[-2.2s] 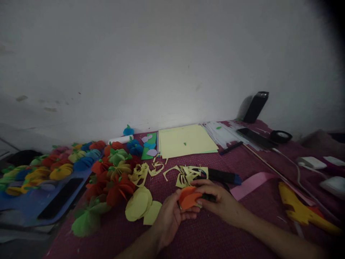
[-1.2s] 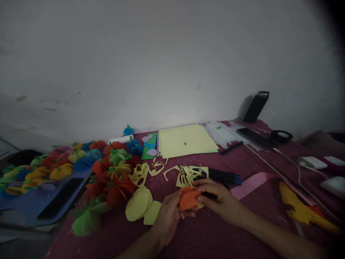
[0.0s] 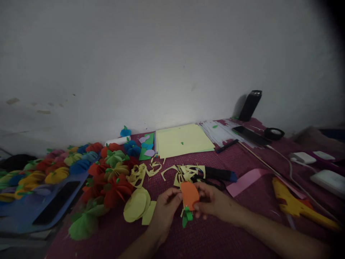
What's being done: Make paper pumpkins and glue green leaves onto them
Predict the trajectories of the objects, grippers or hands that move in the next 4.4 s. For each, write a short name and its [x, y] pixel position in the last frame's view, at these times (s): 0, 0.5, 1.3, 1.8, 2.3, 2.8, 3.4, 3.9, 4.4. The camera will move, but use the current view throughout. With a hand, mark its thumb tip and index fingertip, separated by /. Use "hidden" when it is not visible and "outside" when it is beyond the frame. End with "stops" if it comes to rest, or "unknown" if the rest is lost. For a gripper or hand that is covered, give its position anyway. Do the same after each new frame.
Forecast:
orange folded paper pumpkin piece: [189, 196] [189, 193] [201, 232] [201, 229] [199, 227] [197, 218] [200, 215] [213, 219] [209, 202]
left hand: [183, 193]/[185, 198] [190, 203]/[186, 191] [193, 226]/[194, 214] [207, 256]/[198, 216] [200, 247]/[196, 216] [187, 225]/[192, 215] [193, 222]/[199, 224] [186, 210]/[188, 194] [186, 211]/[186, 194]
right hand: [193, 207]/[188, 193] [192, 205]/[187, 191] [202, 211]/[191, 209] [220, 232]/[202, 216] [216, 227]/[203, 217] [209, 222]/[197, 209] [208, 225]/[191, 203] [216, 215]/[207, 221] [210, 203]/[206, 205]

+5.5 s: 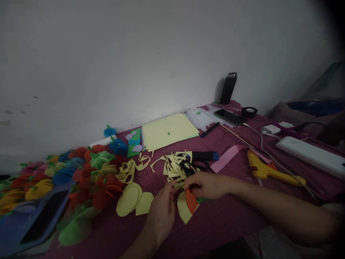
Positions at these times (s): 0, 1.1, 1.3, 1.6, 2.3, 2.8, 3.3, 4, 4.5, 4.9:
orange folded paper pumpkin piece: [191, 200] [189, 203] [188, 200] [186, 196] [182, 191] [184, 194] [189, 198] [187, 201] [184, 202] [184, 203]
yellow folded paper piece with green leaf: [184, 209] [193, 203] [194, 202] [189, 198] [185, 194] [189, 207] stops
left hand: [170, 200]/[177, 183] [185, 213]/[190, 199] [185, 208]/[191, 198] [183, 199]/[190, 199] [180, 193]/[186, 202] [180, 197]/[189, 204] [181, 208]/[191, 199] [186, 208]/[191, 200] [183, 205]/[190, 200] [182, 206]/[190, 201]
right hand: [196, 193]/[186, 197] [208, 206]/[194, 197] [205, 198]/[194, 196] [197, 193]/[193, 195] [198, 188]/[194, 189] [202, 194]/[197, 201] [204, 204]/[192, 196] [196, 200]/[192, 199] [198, 204]/[202, 206] [196, 204]/[201, 206]

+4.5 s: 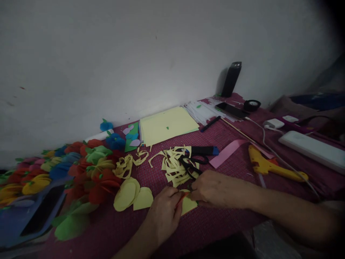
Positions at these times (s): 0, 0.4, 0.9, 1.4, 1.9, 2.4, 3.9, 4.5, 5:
orange folded paper pumpkin piece: [182, 198] [182, 199] [182, 198] [183, 198] [174, 193] [177, 197] [176, 186] [177, 191] [175, 189]
left hand: [181, 201]/[188, 195] [180, 202]/[188, 196] [180, 202]/[187, 199] [179, 205]/[187, 200] [173, 194]/[182, 188] [176, 199]/[186, 193] [174, 190]/[176, 191] [179, 200]/[182, 190] [171, 187]/[172, 176]
right hand: [197, 199]/[200, 201] [194, 200]/[199, 201] [197, 198]/[198, 199] [195, 201]/[199, 201] [196, 199]/[197, 198] [188, 198]/[184, 193] [185, 183]/[180, 182] [185, 188]/[184, 188] [183, 187]/[182, 187]

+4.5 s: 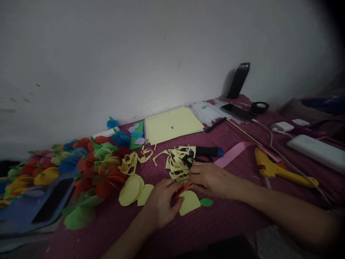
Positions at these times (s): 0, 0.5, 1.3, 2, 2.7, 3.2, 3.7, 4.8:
orange folded paper pumpkin piece: [182, 189] [179, 186] [179, 192] [177, 198] [176, 201] [178, 191] [179, 187] [175, 189]
left hand: [183, 199]/[186, 189] [176, 185]/[177, 175] [177, 189]/[174, 180] [177, 193]/[175, 186] [179, 190]/[177, 189] [172, 184]/[178, 188] [180, 194]/[178, 186] [148, 208]/[152, 189]
right hand: [190, 187]/[188, 187] [188, 186]/[187, 185] [189, 206]/[176, 184] [187, 210]/[176, 192] [186, 215]/[181, 205] [186, 191]/[182, 193] [188, 186]/[187, 187] [183, 195]/[182, 196]

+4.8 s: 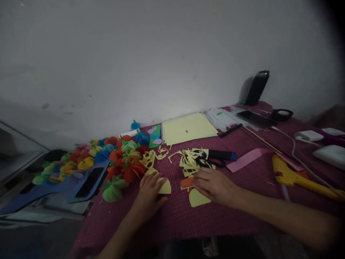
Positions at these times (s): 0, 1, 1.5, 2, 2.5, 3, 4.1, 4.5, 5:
orange folded paper pumpkin piece: [187, 183] [163, 202] [159, 199] stops
yellow folded paper piece with green leaf: [199, 198] [199, 198] [199, 198] [202, 193] [201, 189] [194, 182] [196, 184] [199, 187] [202, 195]
yellow folded paper half-oval: [164, 186] [163, 179] stops
left hand: [164, 195]/[167, 180] [158, 183]/[163, 177] [200, 210]/[198, 193] [197, 203]/[201, 194] [193, 194]/[197, 196] [188, 184]/[191, 191] [186, 186]/[191, 183] [189, 191]/[195, 188] [183, 188]/[195, 185]
right hand: [194, 186]/[193, 188] [170, 220]/[170, 205] [210, 195]/[204, 192] [214, 203]/[206, 192] [214, 195]/[206, 189] [206, 183]/[198, 169] [206, 197]/[195, 173] [203, 190]/[198, 179] [208, 193]/[201, 190]

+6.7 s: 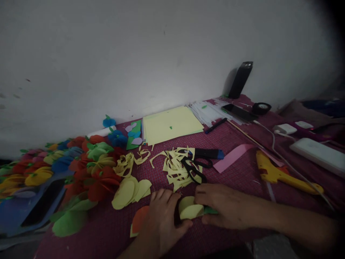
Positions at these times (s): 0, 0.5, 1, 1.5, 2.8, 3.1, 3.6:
yellow folded paper piece with green leaf: [191, 209] [190, 208] [191, 208] [191, 209] [191, 210] [190, 210] [189, 189]
left hand: [189, 222]/[183, 198] [187, 217]/[184, 201] [187, 218]/[184, 201] [189, 220]/[185, 200] [187, 219]/[186, 208] [187, 220]/[187, 204] [169, 197]/[169, 183]
right hand: [207, 219]/[200, 212] [200, 202]/[196, 203] [199, 203]/[194, 202] [202, 205]/[194, 204] [200, 208]/[195, 199] [199, 209]/[196, 208] [196, 189]/[201, 190]

